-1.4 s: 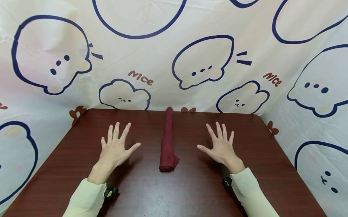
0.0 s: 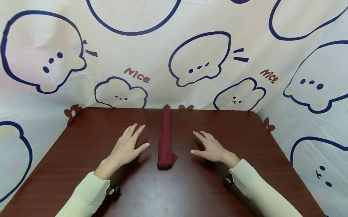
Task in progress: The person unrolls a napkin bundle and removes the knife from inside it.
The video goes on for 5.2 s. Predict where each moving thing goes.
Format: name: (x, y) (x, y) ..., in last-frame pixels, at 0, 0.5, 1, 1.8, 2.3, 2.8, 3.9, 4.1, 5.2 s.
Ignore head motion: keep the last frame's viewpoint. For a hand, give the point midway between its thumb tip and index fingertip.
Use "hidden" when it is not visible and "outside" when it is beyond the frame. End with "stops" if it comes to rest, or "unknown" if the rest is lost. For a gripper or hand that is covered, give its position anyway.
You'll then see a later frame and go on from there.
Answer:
left hand: (143, 134) (148, 137) (152, 139) (164, 145) (166, 150) (165, 151) (164, 151) (163, 152) (160, 152)
right hand: (189, 141) (185, 145) (183, 148) (178, 151) (176, 152) (174, 155) (170, 158) stops

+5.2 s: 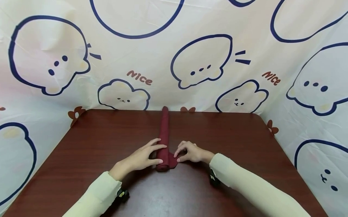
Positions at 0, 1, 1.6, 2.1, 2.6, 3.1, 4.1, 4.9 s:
dark red cloth napkin bundle: (164, 142) (161, 143) (161, 144) (161, 144) (158, 145) stops
left hand: (161, 153) (154, 154) (159, 146) (161, 150) (157, 152) (151, 152) (150, 151) (162, 151)

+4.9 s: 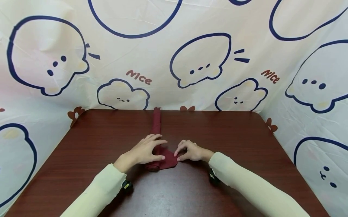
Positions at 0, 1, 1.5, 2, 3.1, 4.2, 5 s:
dark red cloth napkin bundle: (157, 146) (154, 147) (152, 147) (149, 147) stops
left hand: (162, 150) (155, 151) (149, 151) (143, 151) (138, 151) (149, 148) (149, 151)

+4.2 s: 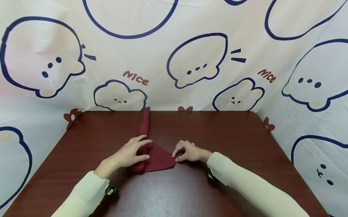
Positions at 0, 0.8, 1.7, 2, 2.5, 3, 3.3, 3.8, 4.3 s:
dark red cloth napkin bundle: (146, 148) (146, 149) (143, 149) (140, 149) (139, 150) (141, 150) (148, 150) (161, 149) (170, 149)
left hand: (147, 149) (147, 152) (137, 151) (131, 151) (128, 152) (130, 153) (137, 153) (150, 153) (160, 153)
right hand: (170, 159) (170, 160) (170, 159) (170, 159) (170, 159) (172, 160) (179, 160) (192, 160) (201, 159)

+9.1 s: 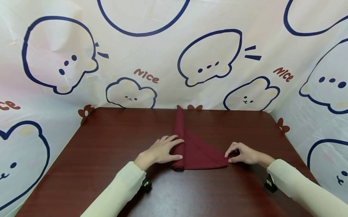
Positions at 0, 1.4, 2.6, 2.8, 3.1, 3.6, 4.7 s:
left hand: (179, 149) (167, 149) (175, 144) (176, 145) (177, 145) (178, 146) (171, 147)

